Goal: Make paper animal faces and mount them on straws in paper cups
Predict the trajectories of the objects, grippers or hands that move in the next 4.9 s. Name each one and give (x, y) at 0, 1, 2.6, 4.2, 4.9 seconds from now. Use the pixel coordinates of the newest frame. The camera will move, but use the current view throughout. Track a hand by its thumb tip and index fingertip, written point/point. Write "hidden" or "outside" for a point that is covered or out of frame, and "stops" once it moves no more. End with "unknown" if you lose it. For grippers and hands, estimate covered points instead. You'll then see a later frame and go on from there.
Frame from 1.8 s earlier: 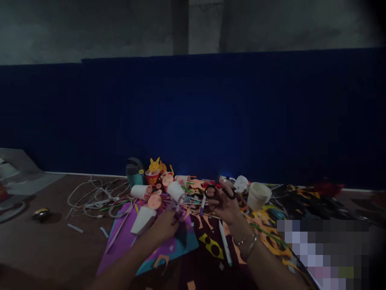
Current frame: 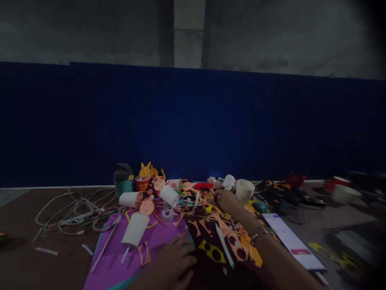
black-handled scissors: (215, 197) (210, 209) (210, 209) hidden hidden
white paper cup with peach animal face on a straw: (136, 229) (136, 229) (159, 236) (154, 226) (154, 226)
small white glue tube: hidden hidden (216, 188) (196, 195) (195, 196)
left hand: (190, 273)/(201, 265) (181, 248)/(190, 238) (158, 211)/(159, 207) (180, 196)/(182, 190) (191, 200)/(192, 187)
right hand: (209, 202)/(215, 200) (212, 206)/(211, 207) (221, 191)/(219, 195) (191, 222)/(183, 220) (199, 203)/(193, 200)

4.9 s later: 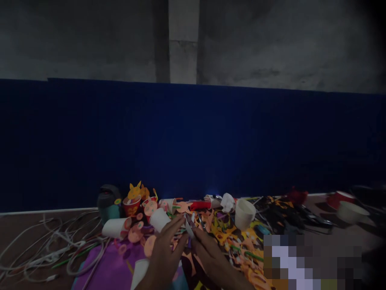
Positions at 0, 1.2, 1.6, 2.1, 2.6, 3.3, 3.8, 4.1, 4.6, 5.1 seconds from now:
left hand: (185, 234)/(185, 217) (177, 229)/(183, 221) (177, 232)/(185, 225) (186, 240)/(191, 222) (185, 234)/(188, 235) (188, 239)/(190, 243) (187, 235)/(186, 242) (179, 222)/(180, 223) (190, 231)/(193, 230) (166, 279)/(170, 272)
right hand: (193, 240)/(187, 234) (192, 242)/(190, 250) (192, 244)/(189, 247) (192, 236)/(190, 244) (193, 237)/(192, 250) (195, 242)/(203, 260) (196, 242)/(203, 256) (212, 226)/(211, 231) (194, 231)/(195, 237) (192, 240)/(191, 246)

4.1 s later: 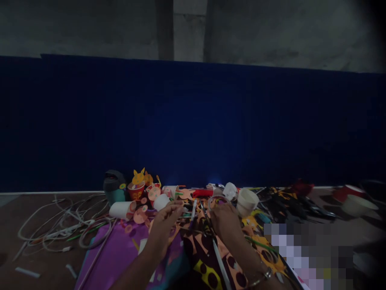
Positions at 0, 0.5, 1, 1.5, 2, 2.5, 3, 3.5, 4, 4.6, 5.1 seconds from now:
tiny peach paper cutout: hidden hidden hidden hidden hidden hidden hidden (178, 236) (185, 226) (183, 227) (183, 229)
left hand: (181, 208)/(182, 210) (192, 217)/(195, 216) (169, 258)/(172, 251) (169, 259)/(175, 249) (163, 271)/(176, 246) (162, 266)/(176, 242) (163, 268)/(175, 238) (168, 261)/(180, 232) (188, 227)/(189, 227) (185, 230)/(184, 236) (185, 231)/(183, 239)
right hand: (213, 213)/(213, 218) (196, 217)/(197, 223) (193, 225)/(193, 230) (190, 247)/(185, 244) (189, 249)/(183, 246) (188, 251)/(183, 249) (188, 251)/(183, 250) (186, 257)/(180, 247) (192, 224)/(198, 219) (187, 229)/(189, 235) (187, 231)/(189, 237)

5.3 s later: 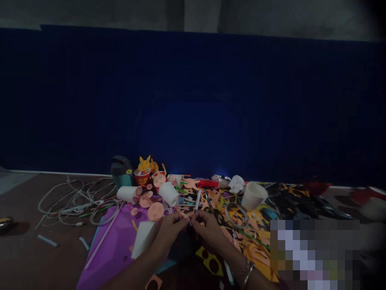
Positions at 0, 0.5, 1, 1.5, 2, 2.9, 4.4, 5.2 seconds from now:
left hand: (189, 218)/(187, 226) (189, 217)/(187, 228) (189, 216)/(188, 225) (190, 219)/(189, 223) (191, 219)/(190, 224) (194, 223)/(193, 213) (189, 220)/(188, 230) (188, 225)/(188, 232)
right hand: (191, 220)/(193, 224) (191, 218)/(193, 224) (191, 217)/(193, 224) (191, 217)/(191, 224) (192, 215)/(192, 218) (195, 213)/(195, 217) (195, 221)/(192, 223) (193, 224)/(188, 226)

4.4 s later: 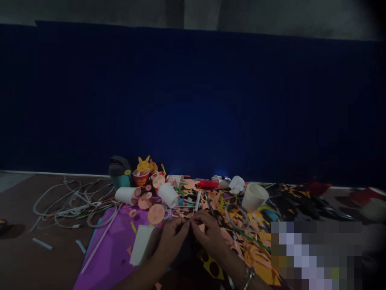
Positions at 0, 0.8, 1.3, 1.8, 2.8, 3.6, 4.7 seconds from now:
white paper cup with peach animal face on a straw: (144, 243) (144, 243) (144, 243) (144, 243) (144, 243) (155, 256) (162, 267)
tiny peach paper cutout: hidden hidden hidden hidden (192, 216) (177, 200) (178, 211)
left hand: (189, 222)/(188, 232) (188, 227)/(188, 234) (187, 226)/(188, 233) (186, 226)/(187, 233) (190, 219)/(190, 226) (164, 219)/(164, 224) (176, 224)/(178, 228)
right hand: (194, 223)/(191, 225) (193, 226)/(188, 228) (194, 226)/(189, 229) (192, 225)/(189, 228) (196, 216)/(196, 221) (181, 198)/(179, 203) (183, 211)/(182, 217)

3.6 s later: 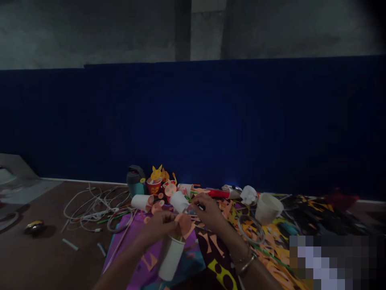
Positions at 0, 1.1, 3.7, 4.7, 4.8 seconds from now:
white paper cup with peach animal face on a straw: (172, 257) (179, 267) (164, 249) stops
tiny peach paper cutout: (189, 207) (191, 218) hidden hidden hidden
left hand: (178, 224)/(178, 230) (189, 231)/(191, 235) (185, 262)/(198, 252) (189, 210)/(195, 195) (192, 210)/(196, 195)
right hand: (193, 205)/(191, 209) (196, 217)/(195, 223) (246, 227)/(243, 223) (203, 214)/(202, 220) (202, 213)/(200, 219)

